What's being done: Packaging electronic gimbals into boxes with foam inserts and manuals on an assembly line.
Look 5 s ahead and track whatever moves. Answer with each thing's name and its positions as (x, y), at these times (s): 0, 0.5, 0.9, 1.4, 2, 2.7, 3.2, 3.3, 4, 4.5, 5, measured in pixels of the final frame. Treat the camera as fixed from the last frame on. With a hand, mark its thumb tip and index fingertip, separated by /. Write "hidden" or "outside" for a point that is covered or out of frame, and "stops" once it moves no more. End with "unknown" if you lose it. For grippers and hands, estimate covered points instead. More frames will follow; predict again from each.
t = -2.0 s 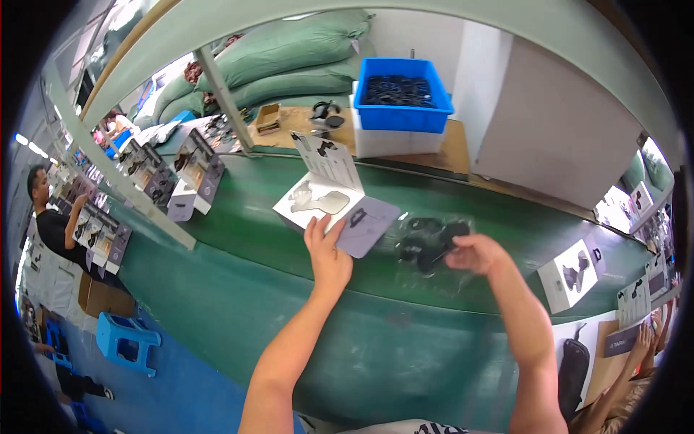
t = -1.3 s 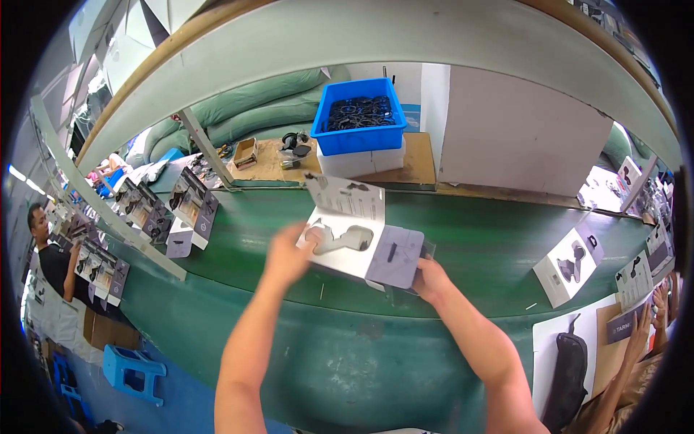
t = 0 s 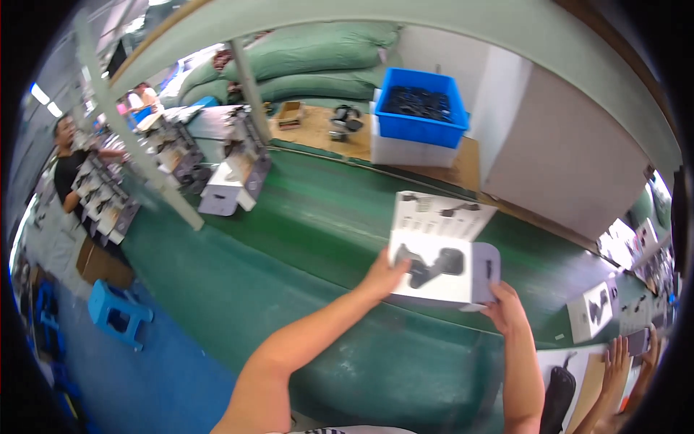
white and purple gimbal box: (439, 263) (500, 267) (534, 290) (557, 304) stops
black gimbal in clear tray: (432, 266) (500, 272) (533, 291) (563, 304) stops
white and purple gimbal box: (236, 179) (236, 179) (234, 180) (286, 284) (217, 325) (223, 323) (319, 231) (347, 223) (381, 216) (390, 225) (390, 225)
black gimbal in clear tray: (195, 177) (195, 177) (195, 177) (195, 177) (195, 177) (225, 190) (410, 241) (444, 254) (471, 286) (465, 287) (456, 285)
left hand: (405, 261)/(398, 248) (379, 261)/(367, 235) (224, 212)/(222, 203) (341, 363)/(334, 346) (260, 385)/(257, 371) (258, 388)/(257, 375) (332, 294)/(344, 271) (356, 280)/(369, 255) (370, 258)/(381, 230) (365, 268)/(382, 246) (374, 275)/(379, 263)
right hand: (504, 280)/(487, 281) (547, 276)/(542, 274) (553, 268)/(563, 254) (357, 298)/(363, 275) (269, 182)/(283, 208) (275, 180)/(278, 191) (446, 234)/(444, 245) (460, 249)/(457, 259) (463, 272)/(457, 278) (455, 266)/(450, 271) (441, 264)/(437, 272)

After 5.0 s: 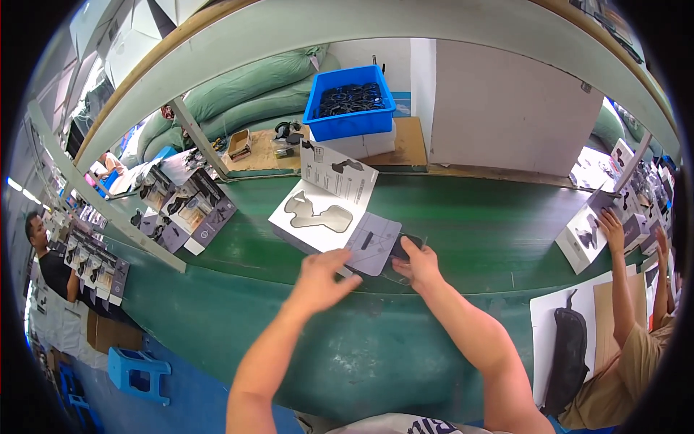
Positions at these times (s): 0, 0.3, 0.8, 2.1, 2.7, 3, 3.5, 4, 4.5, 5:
white and purple gimbal box: (327, 217) (324, 223) (327, 224) (377, 238) (404, 249) (420, 248) (433, 245) (451, 244) (319, 295) (319, 295)
black gimbal in clear tray: (399, 254) (397, 248) (411, 244) (382, 245) (403, 253) (415, 250) (431, 251) (450, 245) (489, 236) (489, 236)
white and purple gimbal box: (201, 212) (201, 212) (201, 212) (201, 212) (201, 212) (201, 212) (201, 212) (201, 212) (201, 212) (252, 278)
left hand: (340, 268)/(342, 255) (283, 213)/(280, 214) (309, 240)/(306, 234) (362, 264)/(352, 256) (379, 270)/(366, 263) (392, 267)/(378, 257) (414, 267)/(396, 242) (438, 270)/(428, 267) (231, 293)/(206, 283) (262, 363)/(217, 333)
right hand: (405, 240)/(406, 248) (408, 236)/(409, 243) (421, 232)/(415, 235) (415, 235)/(423, 231) (454, 252)/(449, 239) (486, 249)/(480, 244) (464, 260)/(471, 237) (534, 247)/(539, 240) (385, 229)/(416, 190) (329, 250)/(329, 232)

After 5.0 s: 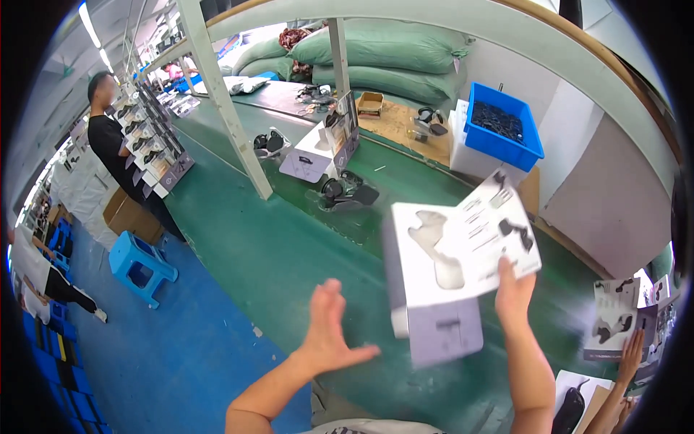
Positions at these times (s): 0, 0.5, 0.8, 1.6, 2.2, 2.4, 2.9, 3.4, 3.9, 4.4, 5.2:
white and purple gimbal box: (445, 260) (318, 314) (317, 324) (321, 304) (534, 240) (530, 239) (533, 227) (501, 230) (531, 248) (553, 261) (548, 271)
black gimbal in clear tray: (347, 192) (347, 192) (369, 201) (410, 210) (535, 293) (536, 283) (536, 277) (526, 278) (522, 247) (541, 260) (536, 270)
left hand: (372, 341)/(346, 296) (344, 385)/(328, 359) (329, 395)/(307, 375) (349, 362)/(342, 339) (478, 279)/(490, 254) (474, 281)/(483, 257) (484, 235)/(478, 213) (470, 207)/(448, 196) (483, 224)/(464, 213) (490, 255)/(470, 244) (497, 270)/(479, 267)
right hand: (499, 262)/(500, 245) (419, 238)/(413, 240) (387, 200)/(396, 215) (414, 221)/(414, 227) (526, 290)/(521, 286) (521, 281)/(518, 279) (524, 276)/(521, 277) (520, 267)/(517, 266) (523, 271)/(520, 264) (530, 274)/(528, 261) (571, 304)/(558, 301)

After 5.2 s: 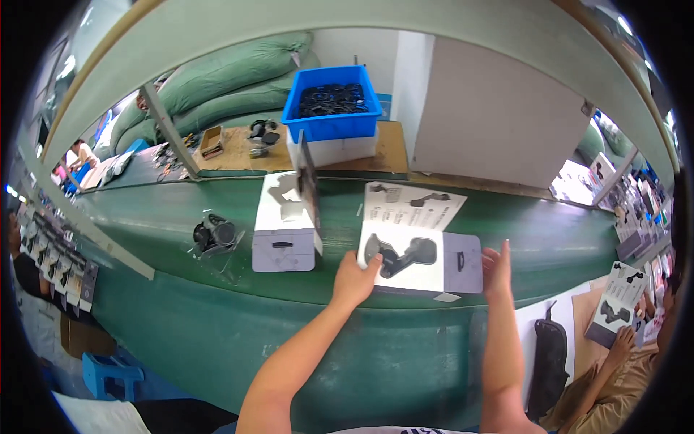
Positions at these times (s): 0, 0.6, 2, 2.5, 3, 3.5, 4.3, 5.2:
white and purple gimbal box: (410, 255) (501, 302) (501, 302) (501, 302) (501, 302) (501, 302) hidden hidden
black gimbal in clear tray: (400, 255) (517, 289) (517, 289) (517, 289) (517, 289) (517, 289) hidden hidden
white and purple gimbal box: (287, 212) (287, 212) (208, 332) (218, 370) (222, 372) (246, 345) (246, 336) (315, 216)
black gimbal in clear tray: (215, 237) (215, 237) (259, 240) (284, 239) (294, 244) (313, 244) (348, 245) (364, 246)
left hand: (379, 257)/(363, 260) (288, 302)/(275, 269) (274, 349)/(216, 307) (292, 400)/(265, 390) (293, 399)/(273, 398) (317, 389)/(300, 379) (294, 369)/(287, 349) (339, 271)/(347, 246)
right hand: (492, 248)/(475, 251) (408, 214)/(438, 187) (283, 245)/(285, 229) (318, 235)/(332, 236) (323, 240)/(336, 227) (340, 241)/(349, 251) (371, 245)/(370, 253) (371, 244)/(367, 248)

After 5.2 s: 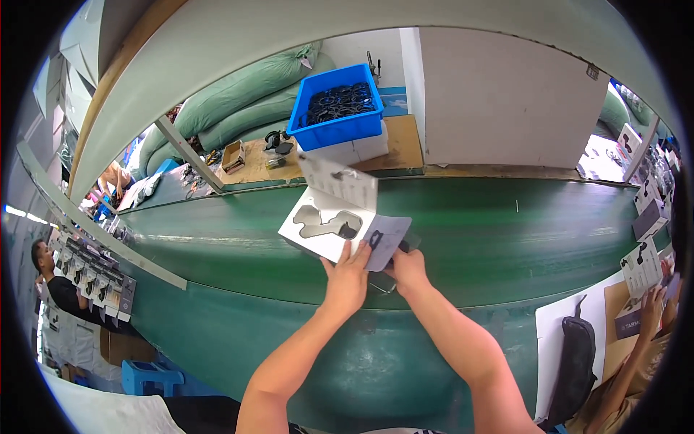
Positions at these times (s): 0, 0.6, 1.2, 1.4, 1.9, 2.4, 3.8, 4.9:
white and purple gimbal box: (334, 222) (385, 273) (406, 266) (417, 266) (452, 248) (566, 241) hidden hidden
black gimbal in clear tray: (385, 247) (374, 272) (396, 268) (407, 268) (446, 252) (566, 245) hidden hidden
left hand: (360, 275)/(367, 250) (352, 266)/(348, 254) (374, 260)/(364, 249) (383, 259)/(373, 250) (378, 273)/(368, 272) (316, 369)/(300, 354) (324, 358)/(308, 345) (322, 358)/(308, 345)
right hand: (392, 245)/(390, 249) (416, 266)/(404, 256) (445, 252)/(439, 246) (463, 249)/(455, 247) (508, 240)/(499, 240) (548, 265)/(559, 254) (436, 393)/(437, 390) unknown

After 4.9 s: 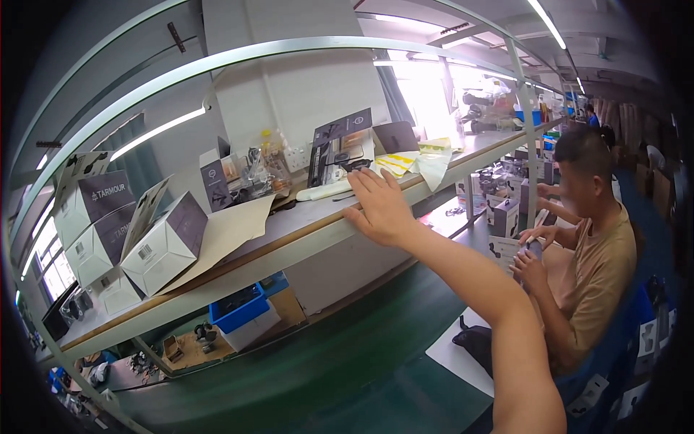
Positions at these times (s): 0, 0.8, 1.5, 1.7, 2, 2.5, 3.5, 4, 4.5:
right hand: (347, 204)/(354, 173) (352, 325)/(354, 299) (375, 420)/(374, 420) (378, 417)/(379, 417) (380, 415)/(382, 417) (384, 413)/(390, 413) (376, 419)/(379, 422) stops

